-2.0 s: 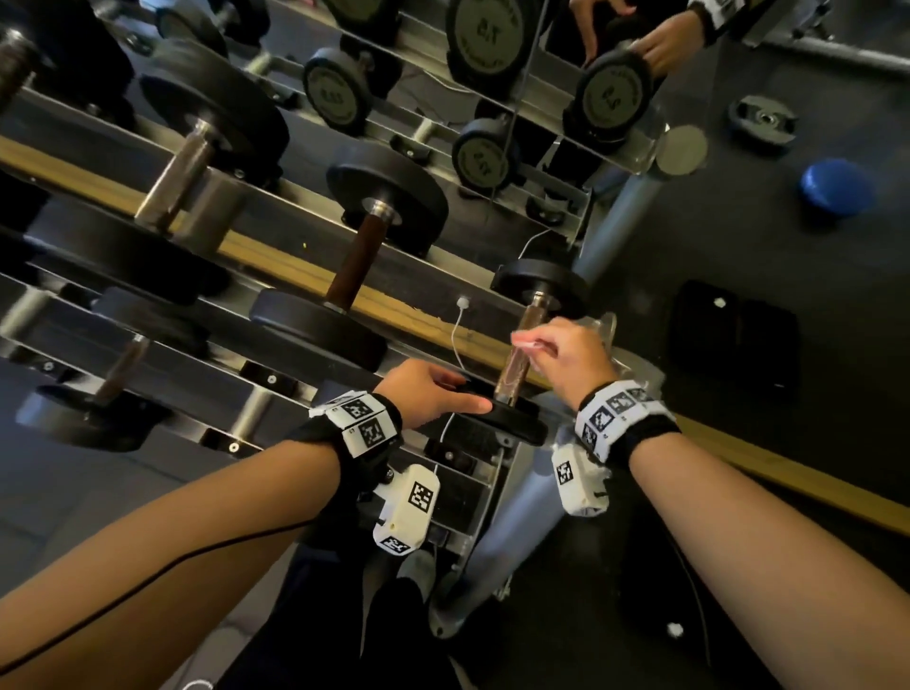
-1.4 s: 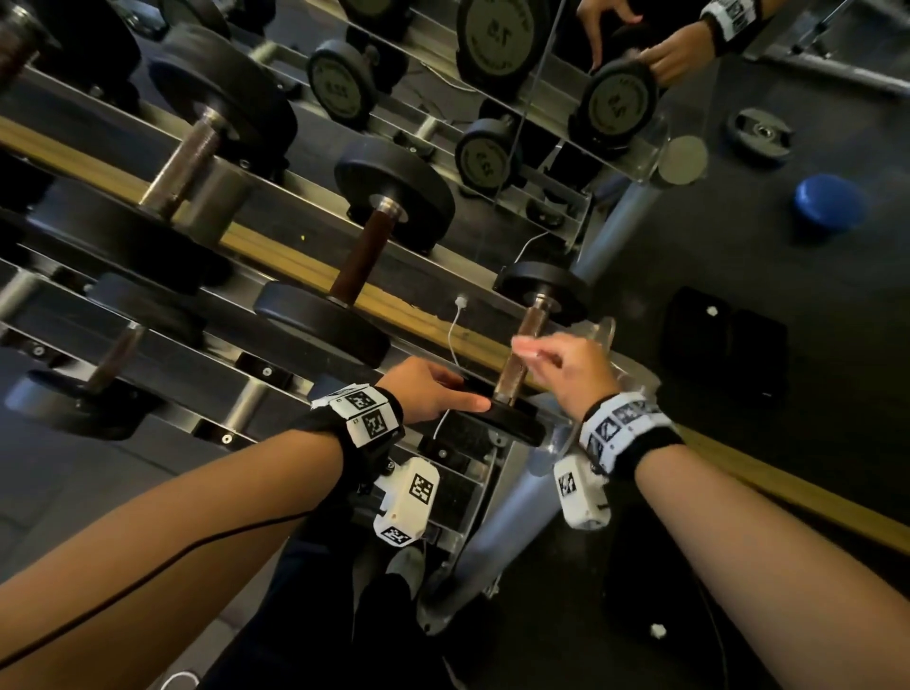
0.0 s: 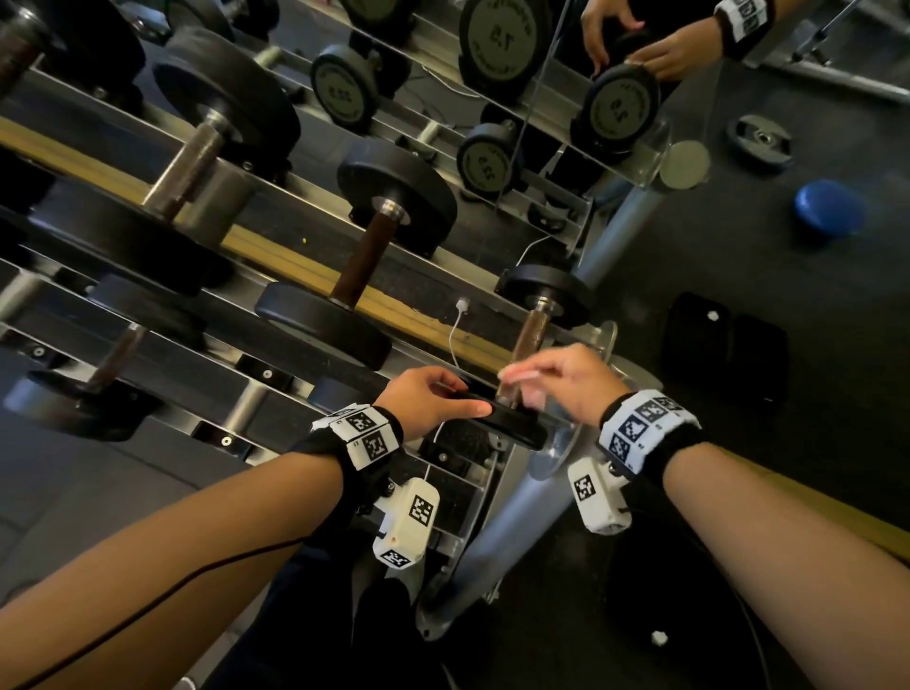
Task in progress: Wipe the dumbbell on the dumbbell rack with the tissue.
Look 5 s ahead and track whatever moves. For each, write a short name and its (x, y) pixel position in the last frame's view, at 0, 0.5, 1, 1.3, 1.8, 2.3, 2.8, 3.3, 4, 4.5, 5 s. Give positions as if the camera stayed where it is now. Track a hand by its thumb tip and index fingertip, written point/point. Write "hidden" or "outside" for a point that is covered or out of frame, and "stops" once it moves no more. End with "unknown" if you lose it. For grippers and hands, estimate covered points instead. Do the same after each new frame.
pink tissue: (523, 381) (520, 384) (533, 354) (546, 395) (549, 346) (483, 332) (512, 331) (508, 331) (513, 335) (492, 376) (494, 372)
left hand: (485, 411)/(468, 393) (486, 410)/(468, 392) (486, 411)/(469, 393) (489, 408)/(476, 377) (529, 358)/(543, 350) (473, 318)/(484, 334) (532, 321)/(537, 330) (514, 324)/(522, 323) (526, 329)/(534, 332) (508, 368)/(515, 374) (491, 365)/(511, 368)
right hand: (517, 385)/(500, 377) (514, 404)/(498, 399) (529, 370)/(513, 357) (532, 381)/(522, 376) (561, 340)/(571, 336) (550, 387)/(556, 372) (499, 412)/(513, 411) (508, 417)/(519, 411) (509, 419)/(524, 408) (508, 420)/(530, 403) (507, 416)/(533, 404)

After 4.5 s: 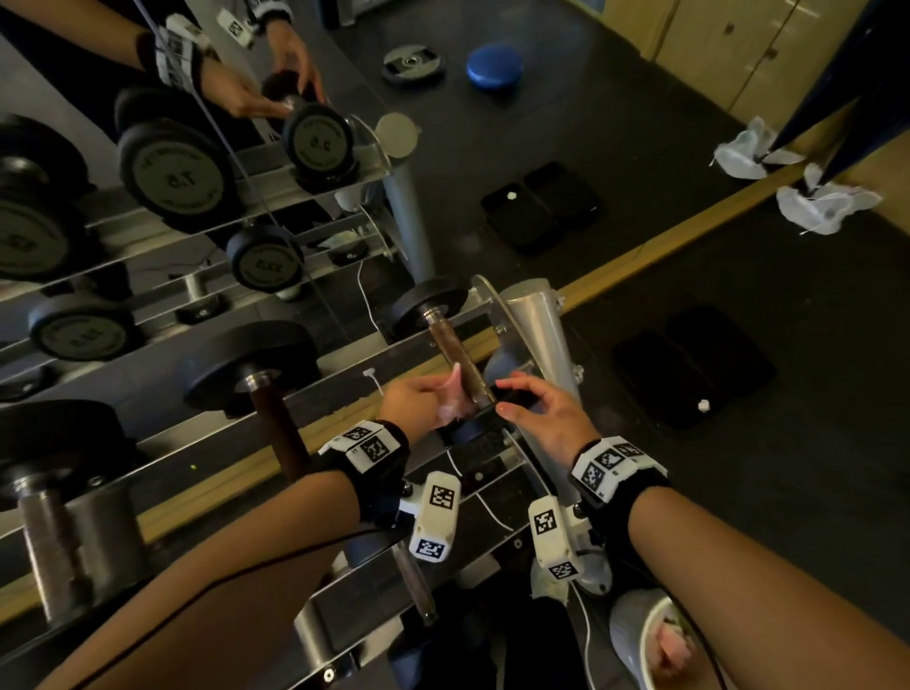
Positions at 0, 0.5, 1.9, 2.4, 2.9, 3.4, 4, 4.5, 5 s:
pink tissue: (454, 398) (451, 393) (453, 389) (437, 386) (450, 395) (455, 386) (438, 349) (421, 350) (458, 373)
left hand: (457, 381)/(464, 379) (444, 392)/(458, 379) (453, 374)/(463, 380) (429, 374)/(438, 371) (441, 398)/(459, 383) (463, 370)/(469, 377) (444, 343)/(452, 342) (428, 335)/(434, 343) (461, 385)/(485, 384)
right hand: (496, 411)/(495, 385) (495, 411)/(497, 383) (500, 401)/(513, 372) (500, 401)/(511, 374) (497, 403)/(508, 375) (498, 400)/(504, 376) (498, 402)/(503, 381) stops

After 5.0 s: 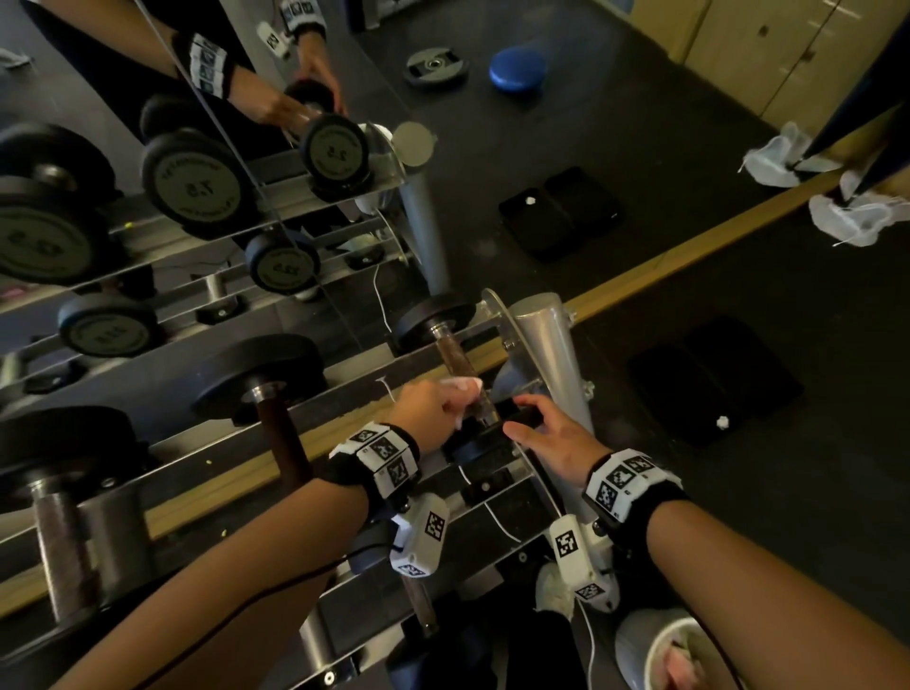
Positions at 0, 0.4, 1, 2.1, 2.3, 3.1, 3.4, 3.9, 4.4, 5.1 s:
pink tissue: (462, 391) (432, 355) (465, 422) (474, 350) (482, 368) (502, 390) (491, 393) (439, 415) (453, 411) (438, 364)
left hand: (465, 403)/(489, 404) (436, 349)/(448, 348) (475, 419)/(485, 419) (478, 431)/(459, 406) (474, 438)/(456, 412) (474, 437)/(455, 406) (476, 402)/(470, 381) (431, 413)/(440, 406) (438, 404)/(451, 397) (441, 352)/(452, 354)
right hand: (500, 426)/(508, 403) (501, 427)/(507, 404) (500, 427)/(509, 402) (470, 342)/(458, 335) (481, 369)/(458, 359) (503, 388)/(489, 380) (496, 384)/(494, 375) (518, 411)/(510, 411) stops

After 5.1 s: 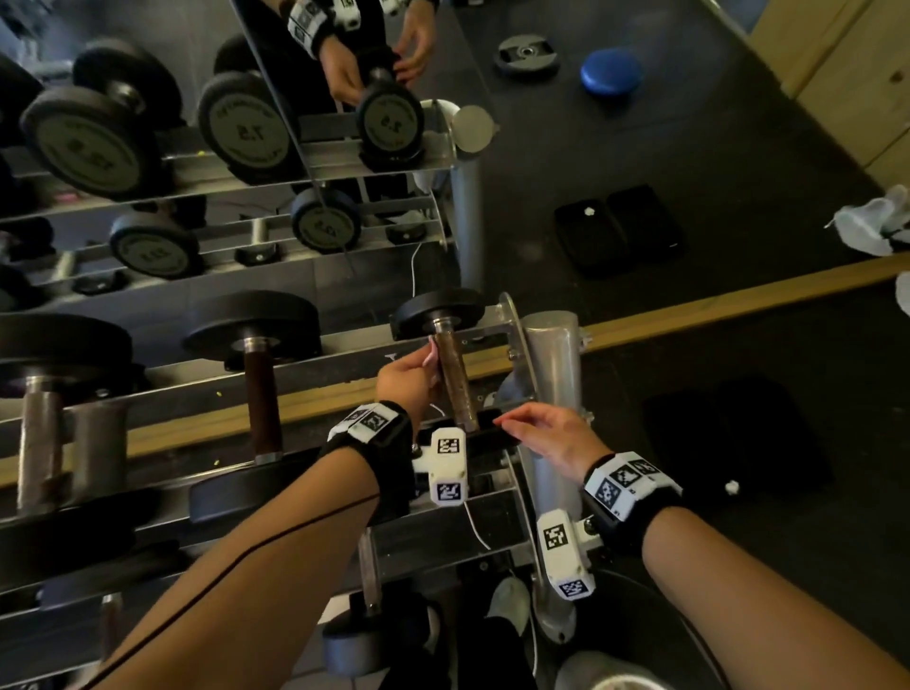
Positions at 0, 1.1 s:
pink tissue: (432, 359) (453, 427)
left hand: (438, 348)/(449, 352) (468, 438)/(473, 436)
right hand: (501, 429)/(496, 424) (530, 474)/(519, 440)

